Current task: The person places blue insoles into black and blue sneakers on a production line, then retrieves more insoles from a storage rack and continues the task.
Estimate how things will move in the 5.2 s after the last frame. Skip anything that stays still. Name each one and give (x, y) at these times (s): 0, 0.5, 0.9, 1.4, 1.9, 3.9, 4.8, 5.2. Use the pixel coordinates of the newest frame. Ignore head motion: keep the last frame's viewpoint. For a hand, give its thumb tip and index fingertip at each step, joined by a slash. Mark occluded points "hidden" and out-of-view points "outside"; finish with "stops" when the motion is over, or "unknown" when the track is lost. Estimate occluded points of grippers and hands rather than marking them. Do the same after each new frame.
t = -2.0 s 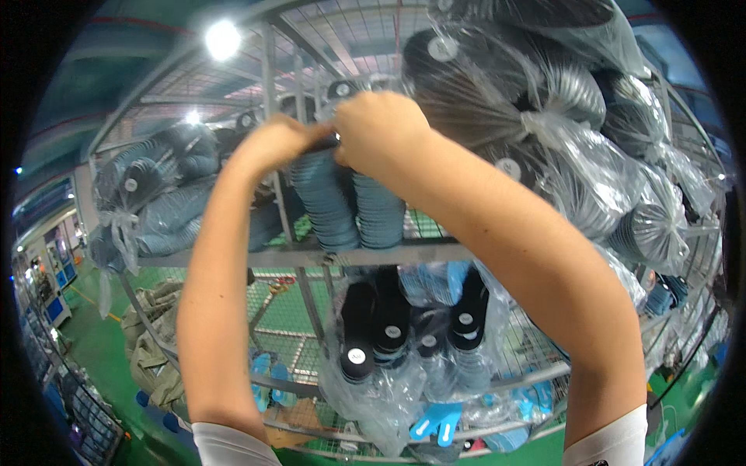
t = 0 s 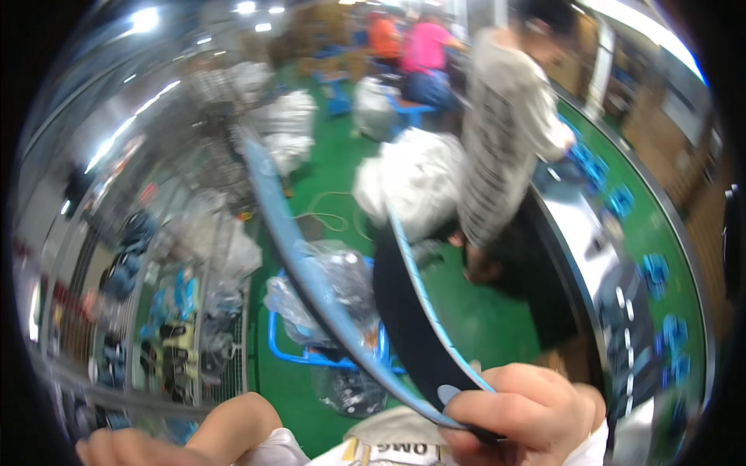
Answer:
pair of blue and black insoles: (385, 326) (474, 327) (461, 290) (447, 267) (493, 254) hidden hidden hidden
black insole with blue underside: hidden hidden hidden hidden hidden (644, 207) (636, 219) (633, 222)
right hand: (444, 416)/(395, 451) (486, 329)/(473, 320) (471, 295)/(462, 292) (460, 273)/(452, 268) (512, 270)/(505, 258) (641, 227)/(641, 230) (627, 229)/(626, 234) (627, 238)/(625, 242)

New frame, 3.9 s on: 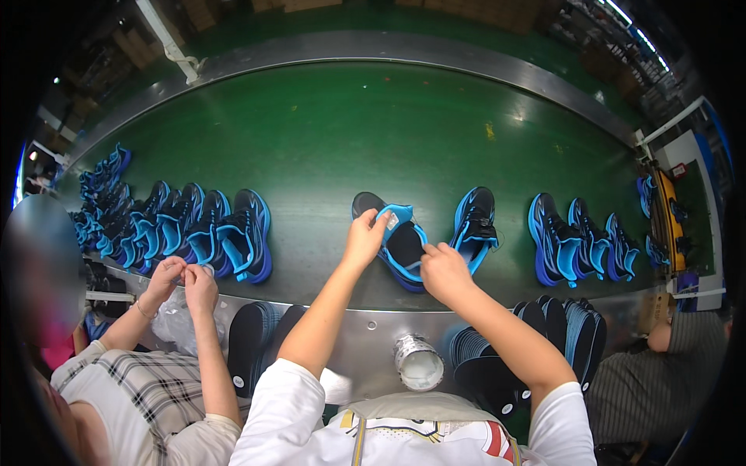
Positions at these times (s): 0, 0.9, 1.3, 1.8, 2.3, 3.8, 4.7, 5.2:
black and blue sneaker: (390, 242) (383, 237) (381, 234) (377, 230) (383, 243) stops
black and blue sneaker: (473, 230) (473, 230) (473, 230) (473, 230) (473, 230) (487, 248) (483, 246) (497, 245)
black insole with blue underside: (404, 245) (398, 241) (396, 242) (389, 243) (391, 254) stops
black insole with blue underside: hidden hidden hidden hidden hidden (494, 254) (540, 310) (534, 318)
left hand: (388, 213)/(384, 221) (381, 217)/(378, 225) (380, 218)/(376, 225) (386, 220)/(370, 206) (374, 234)/(362, 220) (491, 223)/(479, 234) (472, 239)/(469, 222) (480, 238)/(475, 239)
right hand: (426, 268)/(427, 266) (399, 259)/(401, 259) (409, 266)/(410, 262) (406, 284)/(414, 276) (489, 332)/(489, 308) (497, 271)/(498, 272) (534, 342)/(557, 319) (526, 360)/(557, 342)

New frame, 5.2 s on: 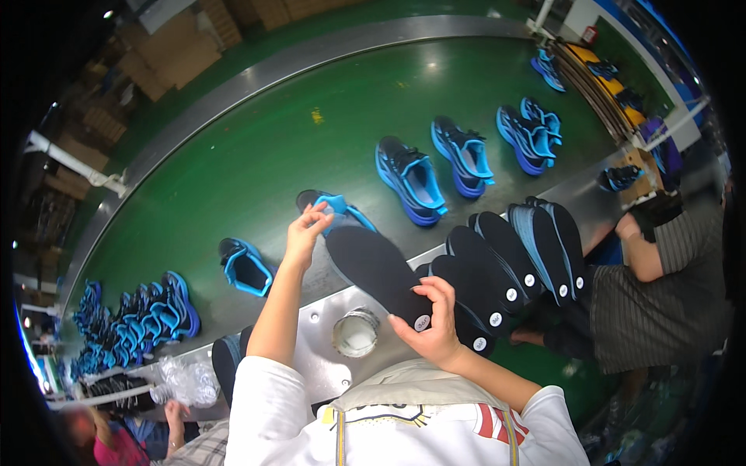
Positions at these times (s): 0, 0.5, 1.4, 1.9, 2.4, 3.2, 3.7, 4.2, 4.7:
black and blue sneaker: (338, 218) (344, 225) (344, 225) (344, 225) (340, 225) (343, 226) (339, 229) (322, 239) (272, 248)
black insole with blue underside: (379, 275) (313, 316) (332, 347) stops
black insole with blue underside: hidden (552, 250) (522, 214) (353, 241) (335, 230) (344, 226) (335, 229) (306, 240) hidden
left hand: (323, 220)/(320, 222) (320, 336)/(314, 318) (347, 247)/(313, 227) (325, 204)/(324, 212) (334, 212)/(321, 211) (328, 215)/(322, 217) (338, 221)/(316, 219) (299, 225)/(285, 216) (301, 268)/(290, 245)
right hand: (395, 320)/(418, 290) (376, 359)/(371, 353) (535, 240)/(542, 222) (378, 239)/(382, 239) (370, 248)/(373, 237) (369, 244)/(373, 238) (363, 259)/(373, 252) (398, 262)/(386, 245) (488, 280)/(485, 264)

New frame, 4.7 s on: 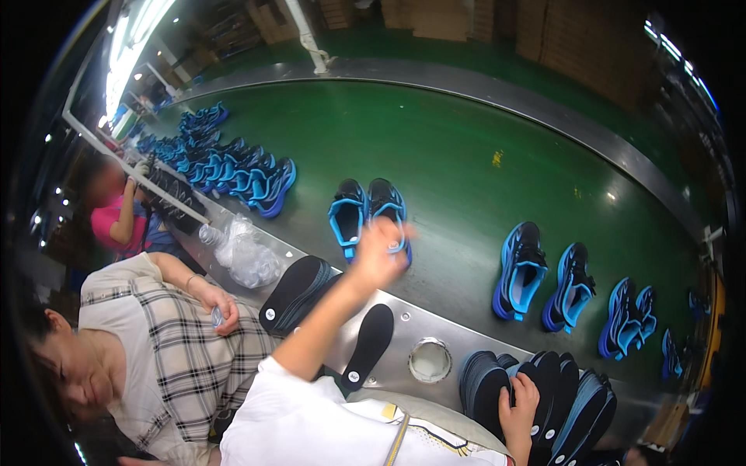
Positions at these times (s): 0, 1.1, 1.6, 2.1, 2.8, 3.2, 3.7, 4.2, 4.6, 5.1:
black insole with blue underside: hidden (543, 393) (543, 393) (543, 393) (602, 308) (542, 298) (525, 285) (532, 288) (526, 285) (523, 287)
left hand: (402, 264)/(411, 241) (522, 236)/(516, 230) (568, 291)/(588, 267) (578, 259)/(571, 254) (534, 262)/(534, 239) (527, 252)/(520, 251) (533, 256)/(521, 248) (536, 262)/(524, 253) (533, 260)/(524, 267) (531, 260)/(524, 266)
right hand: (502, 394)/(511, 381) (495, 426)/(517, 404) (493, 436)/(497, 414) (530, 427)/(553, 408) (597, 356)/(602, 348) (554, 325)/(556, 323) (531, 298)/(532, 298) (533, 313)/(536, 311) (527, 303)/(526, 304) (524, 305)/(523, 302)

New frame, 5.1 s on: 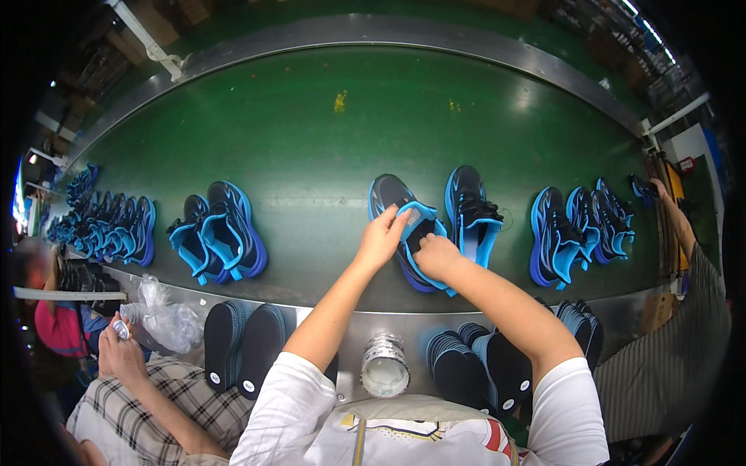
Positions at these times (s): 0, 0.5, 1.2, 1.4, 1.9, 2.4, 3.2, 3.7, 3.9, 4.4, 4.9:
black and blue sneaker: (472, 217) (472, 217) (472, 217) (472, 217) (472, 217) (472, 217) (475, 242) (472, 238) (467, 239) (470, 239) (474, 240)
black insole with blue underside: (421, 239) (421, 239) (436, 265) (418, 250) stops
black insole with blue underside: (514, 349) (514, 349) (514, 349) (514, 349) (514, 349) (566, 342) (526, 289) (482, 259) (477, 253) stops
left hand: (407, 212)/(402, 221) (400, 207)/(395, 193) (420, 252)/(420, 236) (395, 224)/(388, 205) (391, 215)/(384, 202) (391, 199)/(385, 201) (478, 209)/(472, 207) (477, 217)/(465, 208) (476, 215)/(465, 205) (468, 217)/(464, 213) (466, 217)/(459, 201)
right hand: (423, 262)/(424, 258) (424, 268)/(428, 265) (449, 320)/(449, 305) (448, 322)/(449, 295) (544, 367)/(558, 357) (567, 369)/(580, 357) (528, 286)/(525, 286) (481, 284)/(494, 274) (482, 281)/(486, 276) (467, 257)/(471, 254) (470, 271)/(473, 268)

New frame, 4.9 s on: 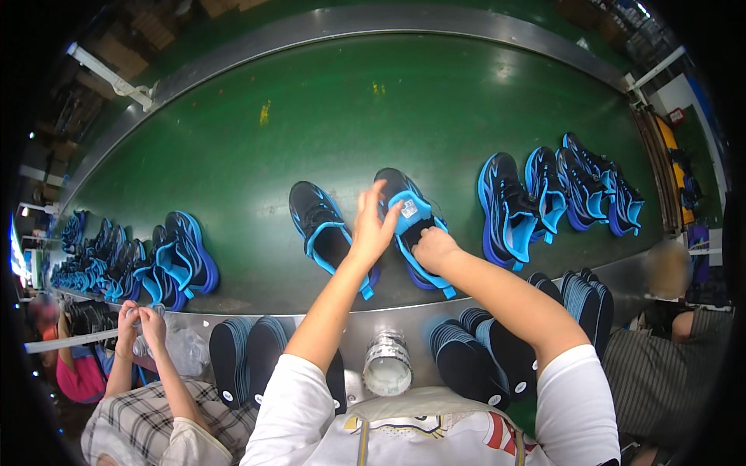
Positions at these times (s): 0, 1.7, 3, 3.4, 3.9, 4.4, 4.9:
black and blue sneaker: (413, 228) (390, 234) (372, 230) stops
black and blue sneaker: (505, 211) (505, 211) (505, 211) (493, 209) (466, 224) (462, 223) (460, 219)
black insole with blue underside: (420, 236) (398, 248) (381, 249) stops
black insole with blue underside: hidden (558, 314) (558, 314) (570, 313) (518, 244) (473, 230) (471, 231)
left hand: (395, 207)/(387, 191) (378, 206)/(367, 196) (436, 212)/(435, 198) (497, 167)/(490, 159) (466, 182)/(455, 191) (468, 189)/(449, 191) (473, 195)/(463, 202)
right hand: (420, 259)/(425, 255) (533, 358)/(547, 326) (552, 357)/(565, 333) (577, 344)/(584, 326) (552, 280)/(553, 277) (475, 255)/(483, 243) (473, 246)/(474, 245)

